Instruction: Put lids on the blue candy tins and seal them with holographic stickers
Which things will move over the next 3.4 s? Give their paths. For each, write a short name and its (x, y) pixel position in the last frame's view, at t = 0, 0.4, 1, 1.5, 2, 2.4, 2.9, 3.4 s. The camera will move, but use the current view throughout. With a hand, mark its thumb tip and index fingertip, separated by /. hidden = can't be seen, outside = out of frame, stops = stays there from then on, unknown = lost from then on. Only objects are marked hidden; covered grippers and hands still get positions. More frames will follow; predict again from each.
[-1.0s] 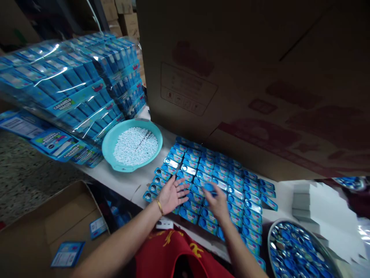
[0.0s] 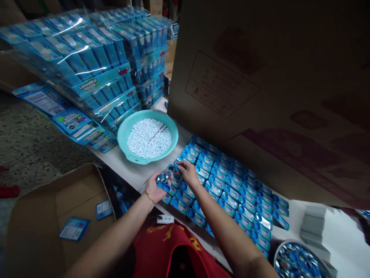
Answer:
handful of round blue lids: (162, 178) (149, 177) (150, 178) (145, 179) (146, 182) (139, 186) (142, 190) (131, 192)
round blue lid: hidden hidden (157, 180) (167, 169) hidden hidden hidden hidden
round blue lid: hidden hidden hidden hidden hidden hidden (148, 185) (157, 188)
left hand: (162, 172)/(167, 170) (147, 168)/(152, 166) (149, 170)/(152, 168) (143, 172)/(147, 169) (146, 175)/(149, 173) (140, 178)/(143, 175) (145, 180)/(146, 178) (133, 183)/(136, 180)
right hand: (178, 168)/(175, 164) (172, 164)/(170, 160) (160, 177)/(156, 176) (169, 175)/(170, 168) (163, 177)/(161, 176) (166, 179)/(164, 174) (151, 186)/(146, 181) (161, 186)/(157, 182)

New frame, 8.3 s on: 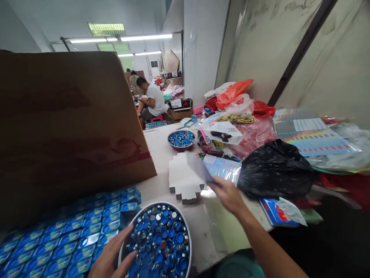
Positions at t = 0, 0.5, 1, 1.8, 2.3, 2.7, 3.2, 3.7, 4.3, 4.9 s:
holographic sticker sheet: (200, 168) (103, 266) outside outside outside outside outside outside outside outside
left hand: (133, 252)/(133, 227) outside/(86, 249) outside outside outside outside outside outside outside outside
right hand: (211, 183)/(207, 182) outside outside (8, 274)/(21, 274) (4, 256)/(11, 250) outside outside outside outside outside

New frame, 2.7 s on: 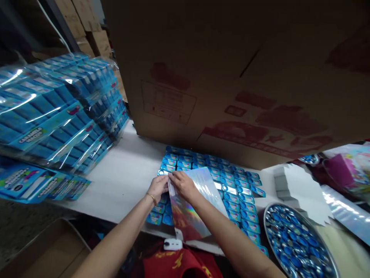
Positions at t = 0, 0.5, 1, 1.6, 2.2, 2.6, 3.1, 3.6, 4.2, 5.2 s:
holographic sticker sheet: (195, 204) (184, 202) (182, 200) (182, 200) (179, 198) (179, 198) (179, 198) (181, 195) (182, 190) (182, 190)
holographic sticker strip: hidden hidden hidden hidden (172, 156) (168, 149) (171, 149) stops
holographic sticker strip: hidden hidden hidden hidden hidden hidden hidden hidden (177, 164) (169, 155)
left hand: (171, 175)/(171, 179) (168, 175)/(168, 172) (167, 174)/(167, 176) (167, 173)/(168, 175) (167, 153)/(167, 154) (165, 146)/(163, 144) (164, 149)/(163, 146) (173, 173)/(172, 176) (173, 160)/(175, 161) (165, 153)/(167, 148)
right hand: (172, 181)/(168, 173) (172, 175)/(169, 173) (175, 179)/(170, 177) (177, 179)/(173, 176) (177, 153)/(176, 155) (175, 147)/(173, 149) (180, 147)/(179, 147) (180, 174)/(176, 171) (185, 159)/(184, 161) (175, 155)/(176, 156)

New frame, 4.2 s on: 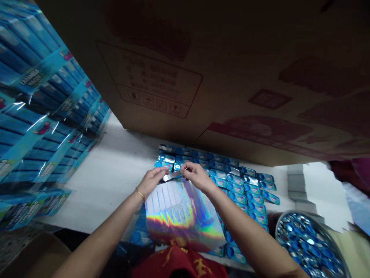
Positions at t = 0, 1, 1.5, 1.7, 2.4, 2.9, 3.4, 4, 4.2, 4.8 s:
holographic sticker strip: (173, 175) (164, 157) stops
holographic sticker strip: hidden hidden hidden hidden hidden (180, 193) (160, 165) (162, 165) stops
left hand: (166, 171)/(170, 170) (158, 155)/(161, 148) (175, 181)/(174, 178) (176, 185)/(177, 188) (179, 189)/(176, 192) (174, 184)/(173, 184) (156, 165)/(154, 160) (152, 165)/(154, 161) (151, 169)/(157, 164) (178, 184)/(176, 187)
right hand: (182, 171)/(182, 174) (170, 158)/(172, 158) (188, 170)/(182, 167) (180, 190)/(176, 188) (183, 187)/(181, 186) (187, 183)/(185, 186) (167, 166)/(166, 167) (170, 166)/(169, 162) (168, 171)/(163, 165) (185, 187)/(181, 183)

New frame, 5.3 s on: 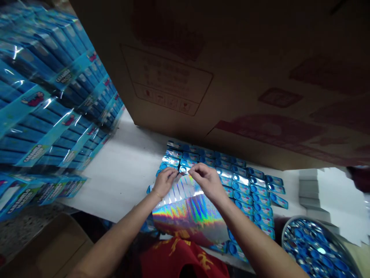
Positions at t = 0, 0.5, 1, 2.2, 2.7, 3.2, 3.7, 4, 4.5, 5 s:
holographic sticker sheet: (188, 211) (184, 207) (184, 207) (184, 207) (184, 207) (184, 207) (184, 207) (188, 212) (191, 220) (190, 219)
holographic sticker strip: (183, 175) (164, 169) (166, 166) (169, 168) stops
left hand: (177, 173)/(179, 173) (158, 167)/(156, 161) (160, 165)/(159, 161) (168, 151)/(165, 155) (165, 156)/(167, 161) (156, 157)/(163, 161) (155, 166)/(157, 166) (168, 184)/(167, 173) (182, 188)/(183, 188) (179, 184)/(180, 184)
right hand: (191, 171)/(190, 176) (171, 168)/(169, 170) (172, 169)/(173, 167) (174, 165)/(169, 159) (178, 168)/(170, 164) (173, 166)/(169, 161) (189, 165)/(181, 160) (204, 180)/(201, 171) (197, 185)/(191, 177) (194, 192)/(191, 193)

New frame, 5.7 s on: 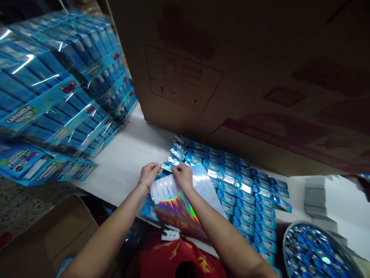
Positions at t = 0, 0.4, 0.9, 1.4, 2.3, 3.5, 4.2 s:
holographic sticker sheet: (186, 202) (186, 202) (181, 202) (194, 210) (221, 230) (210, 222) (210, 222)
left hand: (162, 164)/(162, 167) (162, 163)/(162, 165) (157, 164)/(157, 165) (190, 193)/(190, 181) (207, 190)/(206, 196) (158, 177)/(155, 170) (161, 172)/(159, 169)
right hand: (173, 167)/(172, 171) (173, 167)/(174, 169) (195, 169)/(199, 162) (222, 194)/(220, 185) (214, 192)/(206, 187) (173, 181)/(171, 183) (176, 184)/(172, 179)

